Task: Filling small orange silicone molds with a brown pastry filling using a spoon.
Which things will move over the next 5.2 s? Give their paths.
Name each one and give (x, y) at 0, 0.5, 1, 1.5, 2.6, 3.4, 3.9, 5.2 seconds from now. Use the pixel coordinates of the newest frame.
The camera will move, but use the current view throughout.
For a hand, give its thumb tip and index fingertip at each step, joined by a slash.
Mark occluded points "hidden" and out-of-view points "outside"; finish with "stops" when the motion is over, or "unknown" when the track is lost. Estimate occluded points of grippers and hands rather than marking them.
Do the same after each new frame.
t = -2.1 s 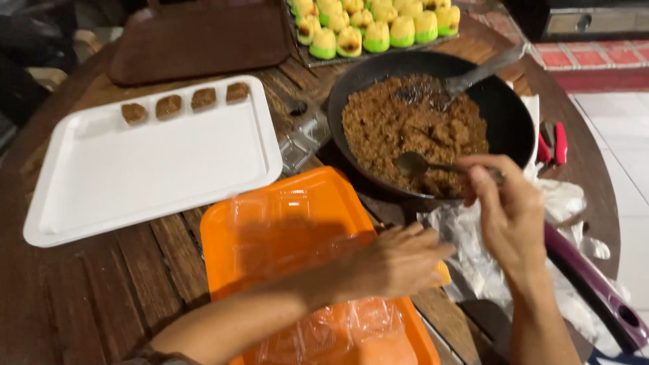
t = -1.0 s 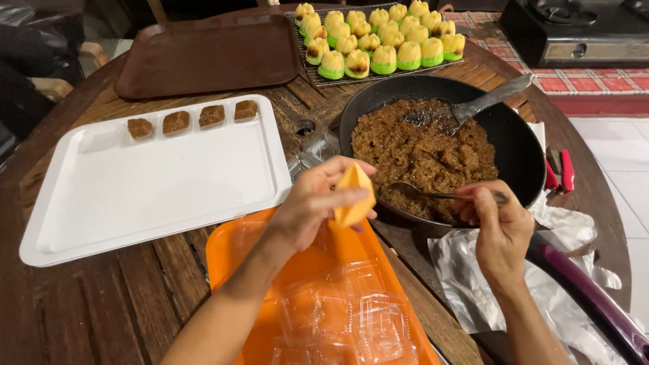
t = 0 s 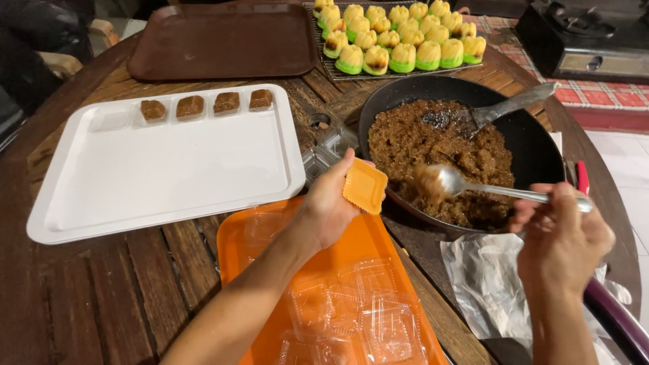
metal spoon: (489, 189) (444, 175) (431, 186) (432, 204) (463, 218) (457, 167) (415, 171) (443, 196)
small orange silicone mold: (365, 187) (370, 186) (384, 191) (384, 199) (378, 211) (363, 182) (368, 187) (366, 190)
lump of brown pastry filling: (428, 181) (419, 139) (392, 173) (387, 186) (401, 201) (363, 187) (368, 192) (365, 194)
left hand: (350, 153)/(372, 167) (357, 155)/(374, 167) (362, 158)/(394, 171) (373, 159)/(414, 182) (384, 166)/(408, 202) (348, 154)/(368, 170) (355, 154)/(373, 173) (354, 157)/(376, 181)
right hand: (556, 184)/(539, 189) (471, 219)/(463, 202) (461, 225)/(459, 210) (462, 230)/(461, 216) (501, 236)/(499, 225) (495, 195)/(483, 185) (443, 189)/(431, 191) (493, 211)/(474, 220)

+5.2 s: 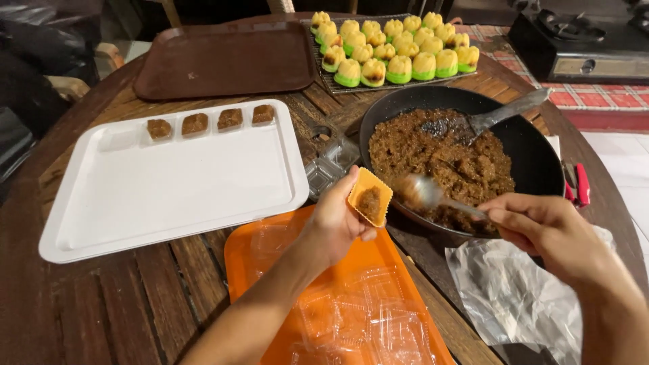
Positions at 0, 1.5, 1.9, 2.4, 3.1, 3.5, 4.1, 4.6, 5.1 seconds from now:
metal spoon: (446, 202) (482, 198) (436, 205) (421, 217) (457, 193) (432, 163) (407, 172) (403, 173) (440, 208)
small orange silicone mold: (370, 198) (361, 193) (386, 184) (375, 188) (371, 181) (362, 183) (367, 190) stops
lump of brown pastry filling: (369, 202) (362, 194) (389, 184) (380, 185) (373, 184) (363, 185) (368, 192) stops
left hand: (358, 167)/(379, 189) (350, 157)/(382, 188) (369, 169)/(379, 185) (363, 173)/(376, 180) (355, 165)/(381, 174) (346, 165)/(371, 179) (353, 162)/(374, 185) (355, 161)/(375, 184) (358, 169)/(380, 189)
right hand: (496, 215)/(478, 224) (508, 230)/(506, 213) (480, 238)/(472, 224) (464, 238)/(454, 238) (512, 221)/(495, 210) (473, 180)/(462, 176) (434, 184)/(437, 196) (438, 188)/(438, 203) (480, 216)/(463, 215)

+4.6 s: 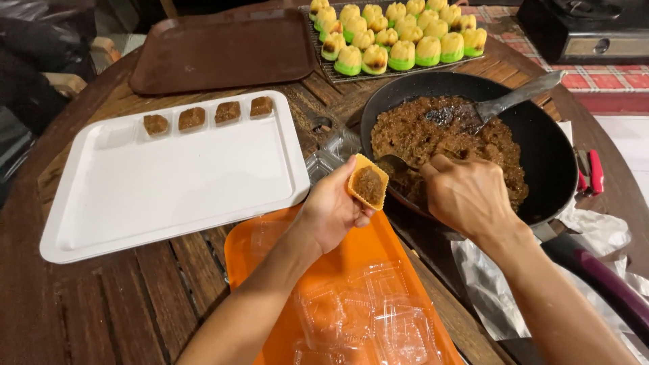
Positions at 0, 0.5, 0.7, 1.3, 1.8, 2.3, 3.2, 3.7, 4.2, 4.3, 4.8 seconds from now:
metal spoon: (406, 166) (444, 202) (470, 204) (462, 244) (468, 265) (470, 265) (498, 251) (502, 254) (508, 259) (510, 256) (521, 225)
small orange silicone mold: (368, 182) (368, 186) (370, 200) (415, 265) (411, 279) (407, 279) (427, 275) (435, 276) (425, 276) (423, 276) (427, 232)
lump of brown pastry filling: (369, 185) (369, 189) (370, 204) (414, 272) (406, 281) (403, 281) (425, 273) (433, 275) (425, 275) (423, 276) (427, 232)
left hand: (355, 155)/(376, 179) (358, 164)/(381, 184) (355, 170)/(386, 200) (401, 207)/(444, 273) (427, 239)/(447, 290) (426, 226)/(437, 293) (439, 234)/(457, 243) (433, 234)/(456, 238) (436, 237)/(448, 260) (434, 237)/(446, 266) (409, 206)/(433, 226)
right hand: (442, 181)/(443, 197) (486, 210)/(469, 208) (516, 226)/(504, 216) (483, 265)/(477, 253) (489, 278)/(490, 255) (496, 271)/(497, 255) (525, 261)/(518, 244) unknown

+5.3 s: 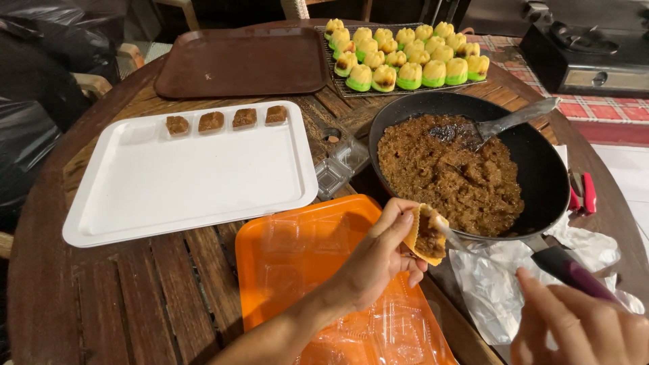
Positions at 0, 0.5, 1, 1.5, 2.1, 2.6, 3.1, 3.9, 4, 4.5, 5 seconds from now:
metal spoon: (461, 245) (448, 249) (451, 238) (452, 250) (478, 270) (522, 223) (491, 253) (490, 267) (471, 257) (505, 223) (466, 261)
small orange silicone mold: (426, 234) (413, 230) (416, 216) (422, 215) (420, 216) (414, 208) (407, 243) (456, 271) (448, 269) (436, 242) (434, 232)
lump of brown pastry filling: (429, 237) (413, 234) hidden hidden (431, 243) (457, 277) (457, 277) (445, 256) (444, 254) (437, 242) (428, 230)
left hand: (413, 215)/(426, 225) (403, 208)/(408, 228) (413, 215)/(420, 210) (427, 226)/(416, 227) (425, 232)/(416, 222) (394, 207)/(425, 205) (405, 242)/(404, 245) (453, 277)/(451, 280) (453, 270)/(453, 273) (416, 233)/(442, 226) (415, 228)/(433, 206)
right hand: (534, 281)/(525, 271) (492, 276)/(488, 266) (496, 279)/(479, 258) (484, 302)/(472, 272) (540, 315)/(516, 296) (562, 274)/(553, 255) (516, 291)/(510, 268) (468, 298)/(453, 277) (466, 298)/(450, 272) (547, 262)/(531, 247) (518, 293)/(501, 283)

